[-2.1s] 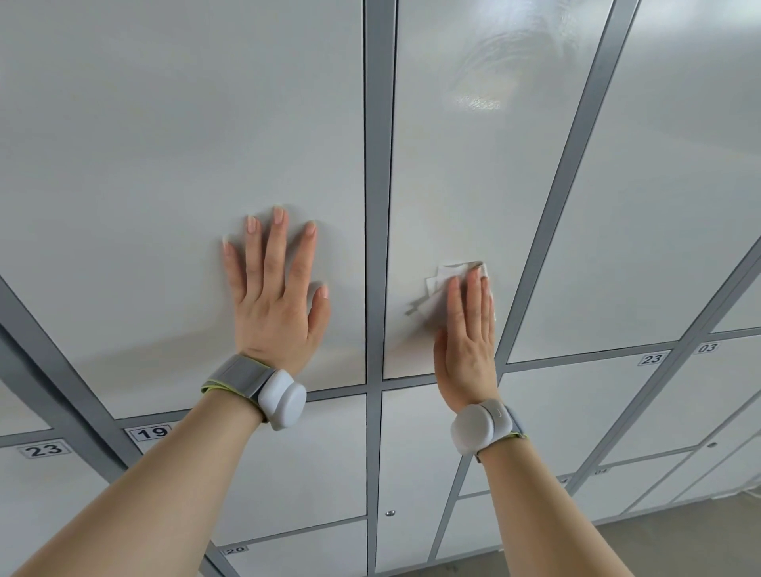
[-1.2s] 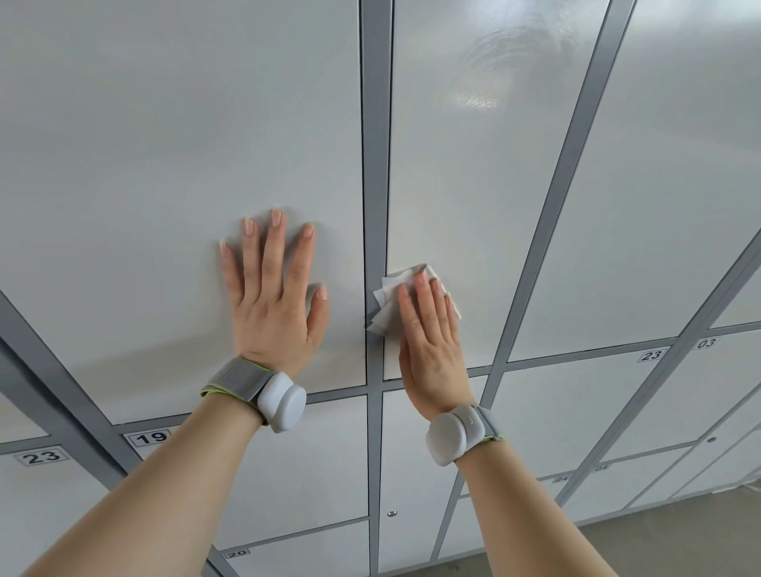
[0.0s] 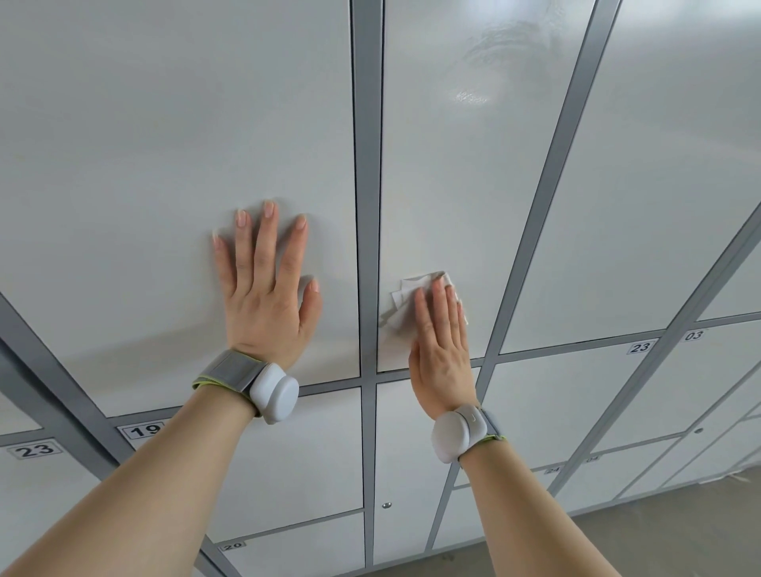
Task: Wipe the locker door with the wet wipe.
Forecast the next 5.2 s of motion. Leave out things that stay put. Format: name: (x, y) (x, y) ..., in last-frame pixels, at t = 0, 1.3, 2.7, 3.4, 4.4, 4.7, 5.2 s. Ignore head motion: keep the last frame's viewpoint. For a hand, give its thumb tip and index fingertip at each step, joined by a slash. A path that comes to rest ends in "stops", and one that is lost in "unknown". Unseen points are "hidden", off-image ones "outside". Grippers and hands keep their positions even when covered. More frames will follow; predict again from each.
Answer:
white wet wipe: (423, 303) (433, 318) (462, 315) (412, 352) (409, 356) (439, 356) (465, 349)
left hand: (307, 266)/(293, 211) (318, 301)/(310, 249) (317, 305)/(309, 251) (315, 319)/(311, 268) stops
right hand: (428, 339)/(423, 283) (439, 353)/(438, 302) (458, 348)/(478, 302) (420, 382)/(416, 332) (409, 394)/(407, 337) (434, 394)/(442, 336) (448, 387)/(479, 333)

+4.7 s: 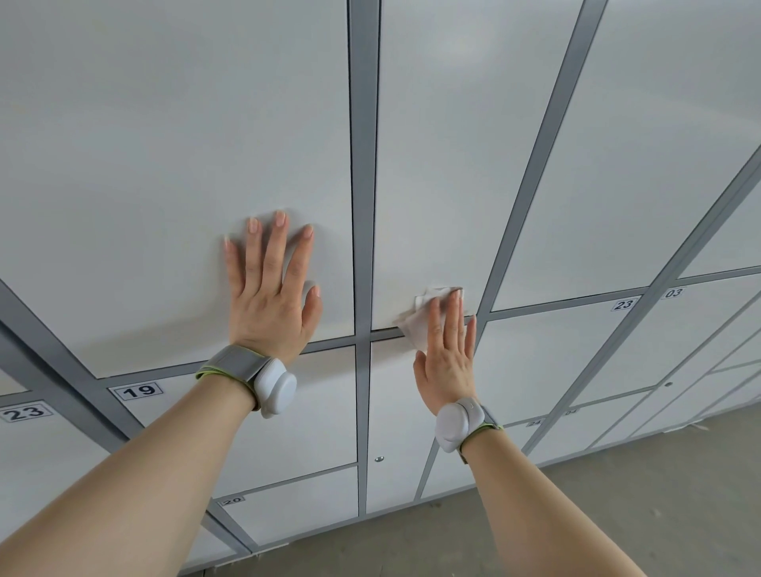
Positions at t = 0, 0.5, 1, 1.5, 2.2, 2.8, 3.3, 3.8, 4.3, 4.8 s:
white wet wipe: (433, 314) (458, 307) (428, 319) (373, 325) (365, 182) (360, 25) outside (285, 28) outside outside
left hand: (307, 275)/(301, 220) (308, 275)/(305, 221) (305, 281)/(298, 224) (271, 279)/(255, 221) (193, 176)/(142, 87) (115, 41)/outside (117, 41)/outside (122, 47)/outside (88, 46)/outside outside
right hand: (427, 352)/(436, 294) (441, 344)/(472, 291) (409, 356)/(437, 300) (383, 361)/(377, 303) (367, 233)/(372, 158) (359, 97)/outside (312, 1)/outside (269, 85)/outside outside outside

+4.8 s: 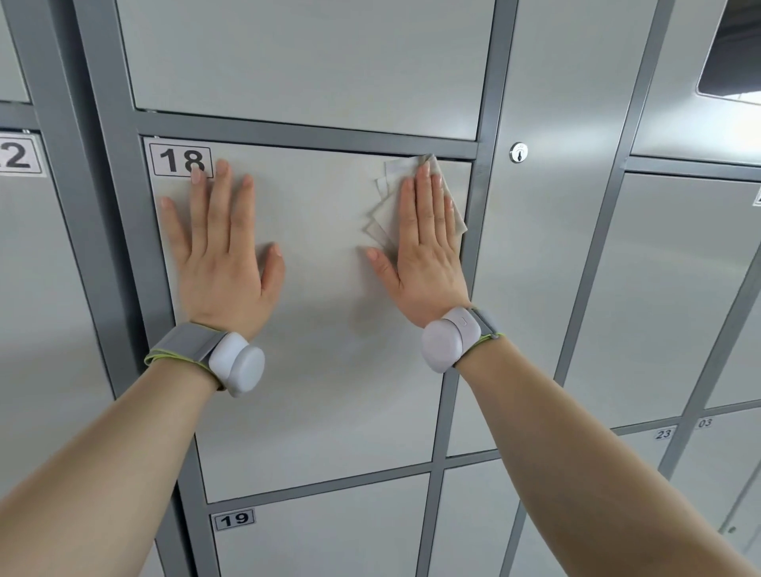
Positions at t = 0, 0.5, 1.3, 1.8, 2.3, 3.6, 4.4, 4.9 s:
white wet wipe: (415, 202) (419, 232) (405, 197) (386, 235) (413, 208) (402, 186) (344, 227) (348, 179)
left hand: (265, 235)/(238, 171) (263, 237)/(237, 175) (263, 240)/(239, 177) (261, 240)/(238, 177) (262, 241)/(240, 178) (254, 245)/(236, 179) (192, 231)/(163, 162) (188, 231)/(162, 163)
right hand: (370, 231)/(413, 178) (396, 261)/(420, 209) (374, 221)/(408, 171) (371, 264)/(383, 216) (405, 230)/(419, 183) (393, 213)/(409, 157) (353, 251)/(336, 200) (353, 213)/(346, 146)

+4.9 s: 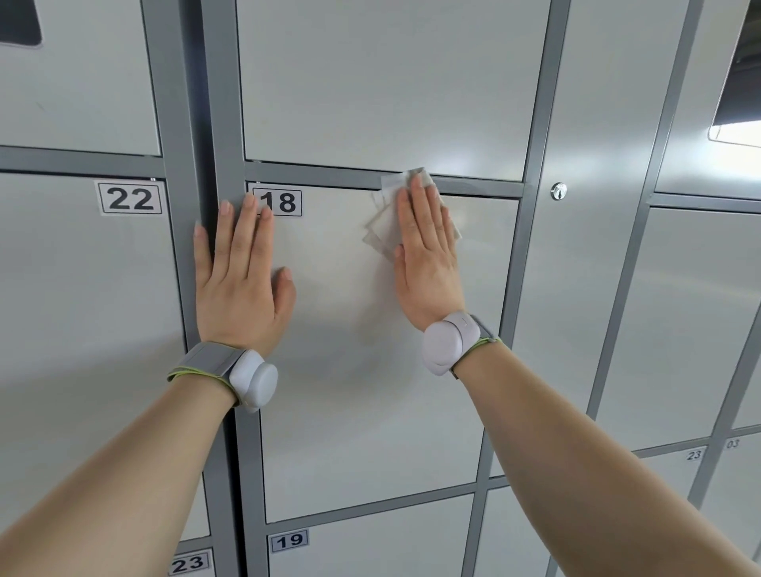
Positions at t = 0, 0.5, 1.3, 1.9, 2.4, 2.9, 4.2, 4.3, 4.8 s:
white wet wipe: (410, 214) (378, 255) (370, 212) (356, 251) (339, 206) (323, 264) (304, 261) (309, 239) (283, 222)
left hand: (273, 261)/(257, 203) (272, 263)/(258, 204) (222, 249)/(200, 189) (221, 250)/(204, 194) (223, 248)/(204, 194) (219, 249)/(193, 193) (178, 257)/(170, 199) stops
right hand: (412, 244)/(411, 187) (389, 282)/(369, 232) (376, 244)/(366, 185) (362, 276)/(345, 228) (341, 239)/(331, 180) (329, 289)/(307, 243) (317, 281)/(285, 237) (313, 264)/(290, 216) (286, 255)/(262, 200)

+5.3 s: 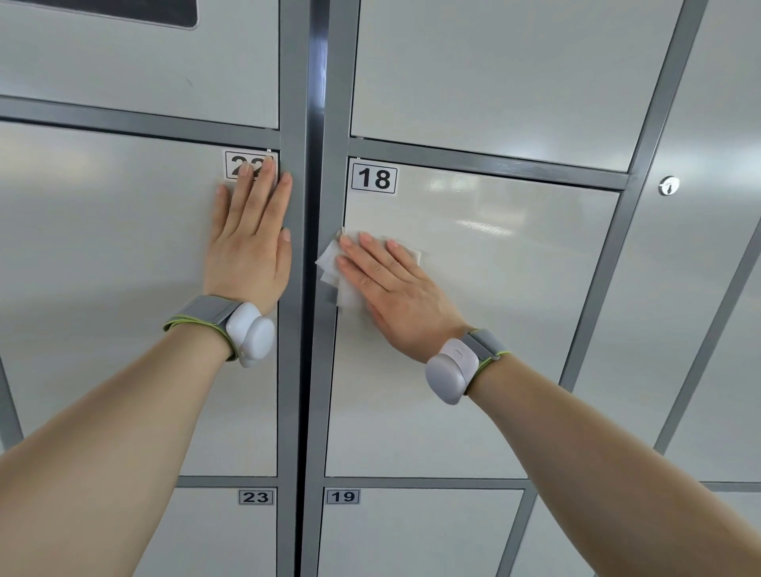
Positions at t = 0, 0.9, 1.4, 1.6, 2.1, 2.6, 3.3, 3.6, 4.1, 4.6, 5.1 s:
white wet wipe: (363, 267) (376, 244) (384, 314) (424, 300) (404, 289) (416, 327) (435, 302) (425, 333) (479, 292) (454, 333) (502, 298)
left hand: (278, 223)/(278, 169) (287, 240)/(279, 186) (294, 274)/(286, 222) (296, 273)/(287, 223) (296, 273)/(286, 222) (303, 274)/(286, 223) (324, 293)/(309, 244) (334, 295)/(310, 245) (327, 294)/(308, 245) stops
right hand: (381, 287)/(346, 249) (380, 274)/(358, 222) (405, 333)/(363, 300) (426, 323)/(404, 282) (406, 319)/(384, 272) (426, 352)/(395, 312) (429, 332)/(415, 285) (431, 361)/(403, 320) (466, 318)/(468, 270) (451, 357)/(435, 315) (480, 323)/(495, 276)

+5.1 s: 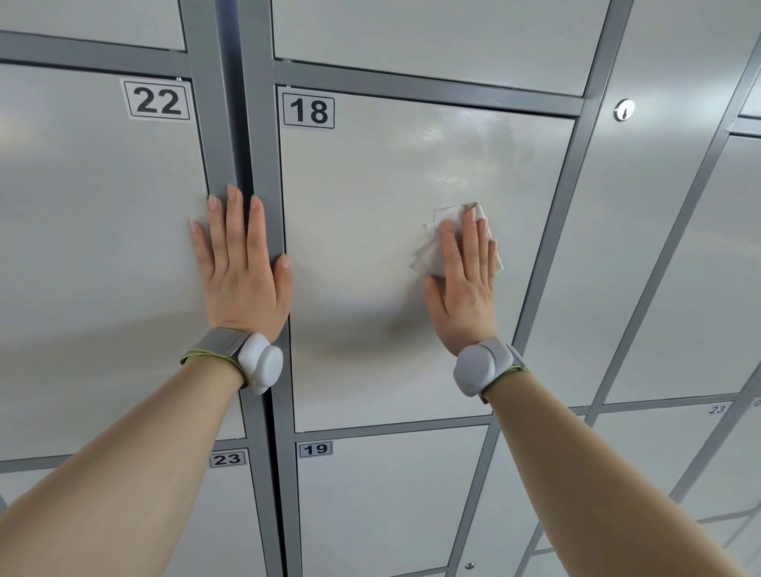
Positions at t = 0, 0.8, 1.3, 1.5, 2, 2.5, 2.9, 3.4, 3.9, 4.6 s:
white wet wipe: (459, 242) (465, 266) (471, 245) (465, 266) (506, 237) (471, 253) (478, 274) (479, 252) (467, 297) (465, 290)
left hand: (274, 247)/(245, 193) (312, 248)/(272, 200) (319, 242)/(271, 203) stops
right hand: (438, 269)/(451, 219) (452, 294)/(456, 244) (456, 278)/(465, 224) (458, 295)/(451, 248) (489, 269)/(501, 214) (454, 288)/(455, 232) (473, 298)/(459, 257) (464, 280)/(471, 232) (468, 319)/(450, 280) (454, 318)/(452, 272)

